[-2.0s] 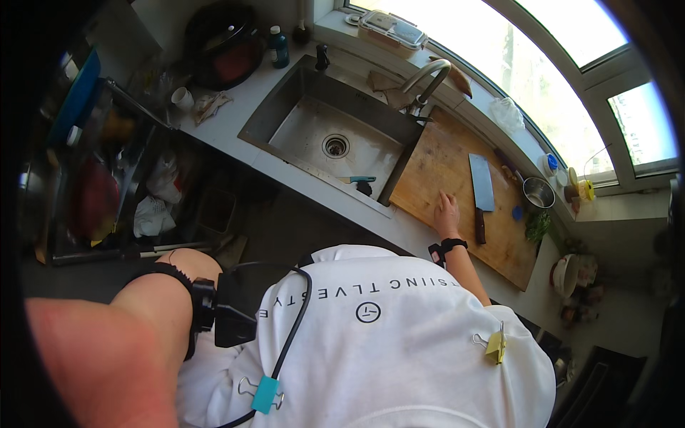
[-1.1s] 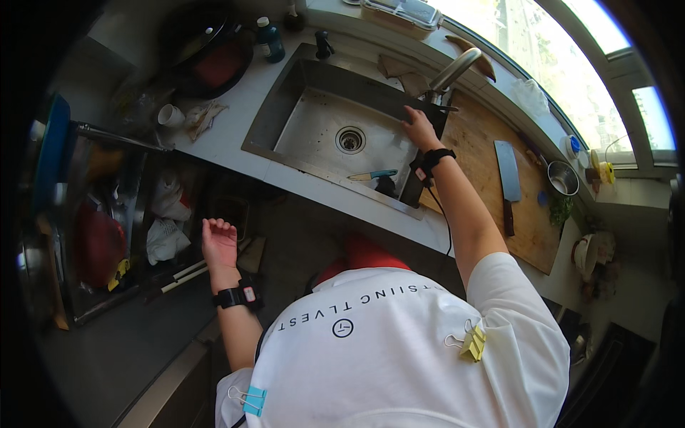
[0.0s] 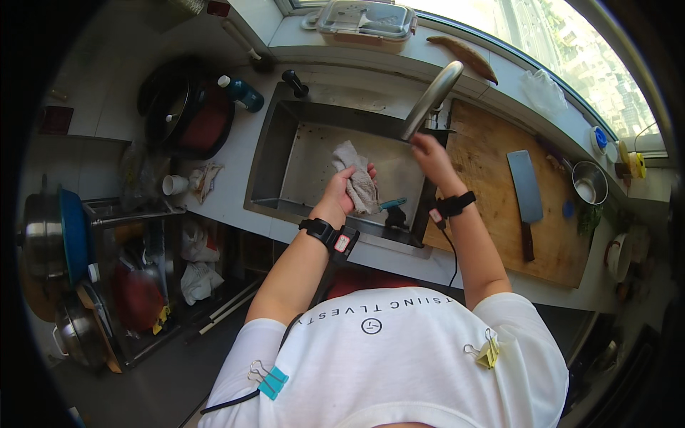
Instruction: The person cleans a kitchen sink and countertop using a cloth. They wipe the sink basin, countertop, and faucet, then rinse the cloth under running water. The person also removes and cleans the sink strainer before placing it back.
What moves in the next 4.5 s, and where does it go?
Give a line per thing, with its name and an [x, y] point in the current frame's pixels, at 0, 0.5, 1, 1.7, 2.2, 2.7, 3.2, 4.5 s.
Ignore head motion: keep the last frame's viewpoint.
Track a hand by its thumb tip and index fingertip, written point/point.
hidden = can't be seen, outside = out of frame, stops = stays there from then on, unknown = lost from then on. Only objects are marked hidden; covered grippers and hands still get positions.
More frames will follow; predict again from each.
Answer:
gray-beige cleaning cloth: [356, 177] [379, 173] [374, 170] [383, 190] [385, 179] [381, 185] [398, 177] [354, 194]
left hand: [355, 165]/[370, 163] [377, 164]/[388, 160] [380, 168]/[383, 167] [383, 170]/[390, 165] [381, 162]/[381, 159] [380, 168]/[392, 174] [383, 168]/[391, 167] [372, 185]/[376, 184]
right hand: [415, 147]/[412, 134] [396, 153]/[392, 150] [374, 179]/[377, 161] [384, 174]/[388, 160] [377, 177]/[379, 165] [381, 186]/[372, 174] [428, 145]/[423, 149] [353, 160]/[349, 152]

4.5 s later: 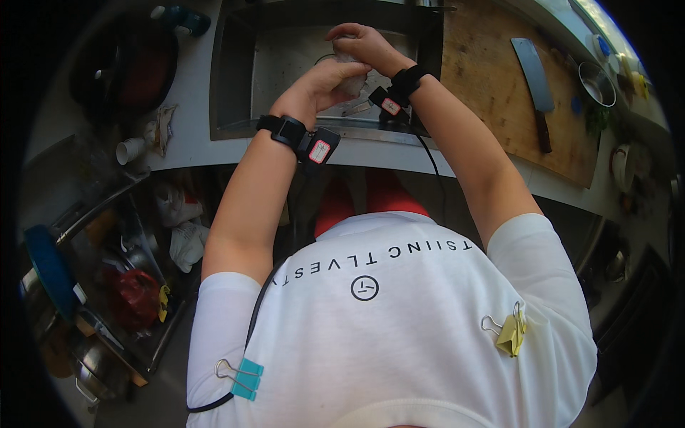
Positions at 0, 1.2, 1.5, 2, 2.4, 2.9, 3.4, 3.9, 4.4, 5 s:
gray-beige cleaning cloth: [349, 73] [300, 84] [315, 51] [315, 53] [315, 54] [337, 87] [378, 121] [436, 184] [442, 169] [419, 134]
left hand: [366, 66]/[369, 66] [299, 67]/[315, 66] [348, 66]/[349, 66] [346, 63]/[348, 55] [325, 74]/[301, 53] [332, 96]/[336, 80] [361, 117]/[361, 95] [422, 179]/[433, 166] [411, 176]/[414, 159] [300, 234]/[300, 224]
right hand: [335, 44]/[327, 38] [289, 39]/[275, 34] [302, 40]/[289, 39] [324, 37]/[308, 32] [320, 44]/[338, 20] [349, 88]/[347, 70] [432, 139]/[446, 110] [443, 196]/[439, 182] [471, 148]/[473, 129] [405, 157]/[405, 128]

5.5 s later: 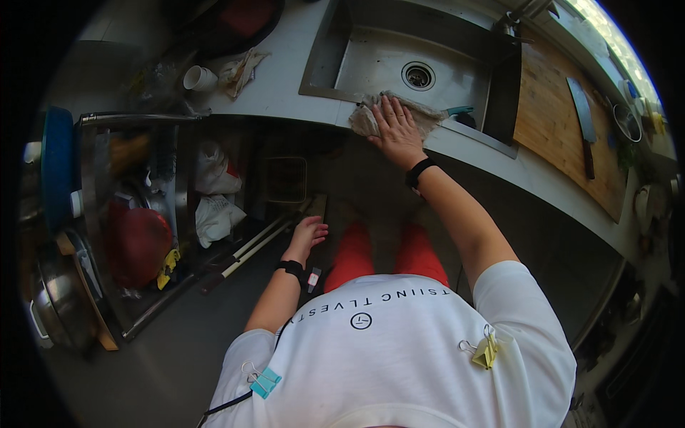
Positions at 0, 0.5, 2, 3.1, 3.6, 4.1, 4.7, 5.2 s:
gray-beige cleaning cloth: [394, 118] [326, 102] [538, 184] [311, 104] [297, 69] stops
left hand: [318, 224]/[320, 218] [286, 239]/[289, 232] [347, 201]/[351, 197] [272, 203]/[276, 195] [262, 194]/[265, 187] [264, 179]/[268, 174] [268, 171]/[271, 166] [270, 181]/[273, 176]
right hand: [372, 136]/[377, 106] [297, 121]/[303, 92] [549, 181]/[563, 189] [319, 120]/[312, 102] [297, 29]/[317, 15] outside outside unknown

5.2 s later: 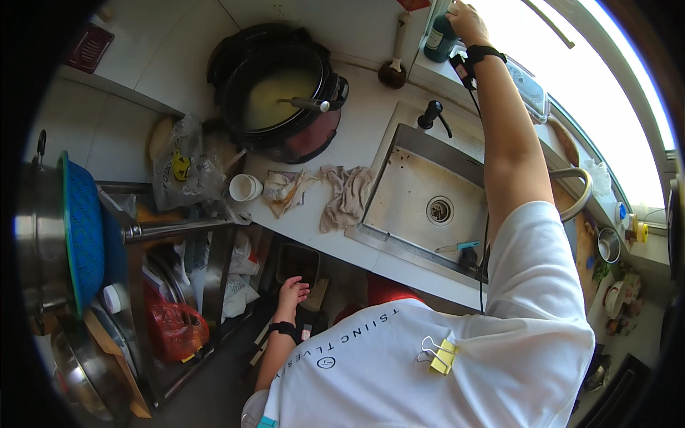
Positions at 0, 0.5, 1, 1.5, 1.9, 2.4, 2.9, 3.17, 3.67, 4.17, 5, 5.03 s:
gray-beige cleaning cloth: [346, 195] [338, 190] [512, 156] [441, 118] [456, 127] [394, 128] [394, 113] [393, 107] [335, 195] [356, 138] [325, 169] [325, 170]
crumpled stained white rag: [287, 190] [287, 190] [287, 190] [287, 190] [287, 190] [287, 190] [287, 190] [287, 190] [287, 183] [280, 175] [279, 184] [279, 184]
left hand: [299, 283]/[300, 277] [297, 279]/[299, 273] [306, 269]/[309, 263] [308, 255]/[312, 252] [314, 206]/[313, 189] [310, 205]/[311, 185] [307, 202]/[302, 179] [307, 199]/[301, 177] [300, 197]/[297, 177] [281, 191]/[276, 173] [268, 228]/[264, 222] [268, 230]/[265, 224]
right hand: [453, 10]/outside [336, 213]/[332, 198] [509, 161]/[514, 150] [431, 131]/[430, 117] [453, 137]/[452, 116] [407, 140]/[402, 125] [413, 111]/[416, 107] [387, 108]/[389, 100] [346, 199]/[330, 196] [360, 157]/[349, 146] [330, 187]/[320, 172] [330, 187]/[320, 172]

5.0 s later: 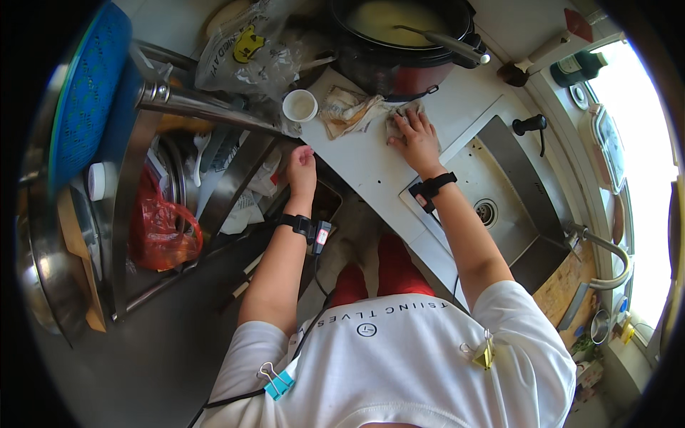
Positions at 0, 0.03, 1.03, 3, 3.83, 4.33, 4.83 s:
gray-beige cleaning cloth: [404, 119] [403, 120] [352, 187] [491, 296] [523, 301] [515, 256] [519, 261]
left hand: [313, 153]/[312, 145] [311, 155]/[311, 148] [351, 184]/[364, 184] [289, 248]/[304, 244] [491, 229]/[492, 214] [495, 235]/[506, 204] [534, 245]/[536, 238]
right hand: [401, 140]/[399, 119] [400, 140]/[398, 120] [361, 203]/[352, 191] [484, 304]/[486, 296] [549, 309]/[541, 297] [525, 254]/[525, 244] [569, 257]/[576, 246]

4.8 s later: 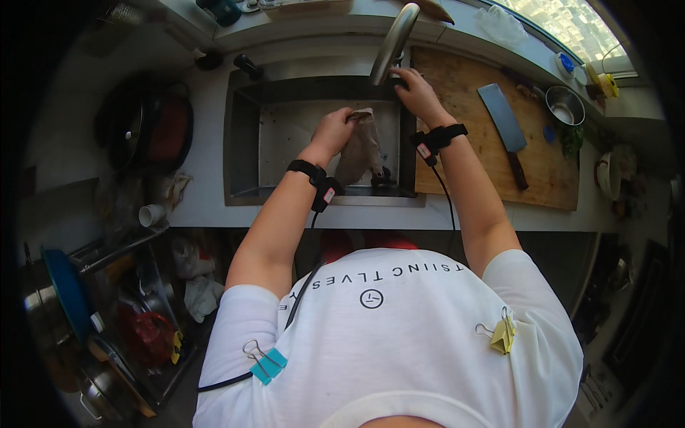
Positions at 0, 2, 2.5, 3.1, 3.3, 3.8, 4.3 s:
gray-beige cleaning cloth: [361, 147] [349, 151] [340, 144] [352, 152] [363, 155] [358, 147] [341, 146]
faucet lever handle: [400, 81] hidden hidden hidden hidden [402, 106] hidden
left hand: [354, 121]/[355, 113] [352, 155]/[362, 153] [352, 147]/[354, 141] [351, 141]/[360, 142] [344, 134]/[354, 134] [353, 133]/[365, 137] [336, 137]/[353, 137]
right hand: [402, 88]/[395, 72] [361, 146]/[358, 142] [358, 144]/[355, 145] [356, 153]/[352, 143] [373, 166]/[363, 152] [395, 98]/[391, 103] [364, 124]/[346, 131]

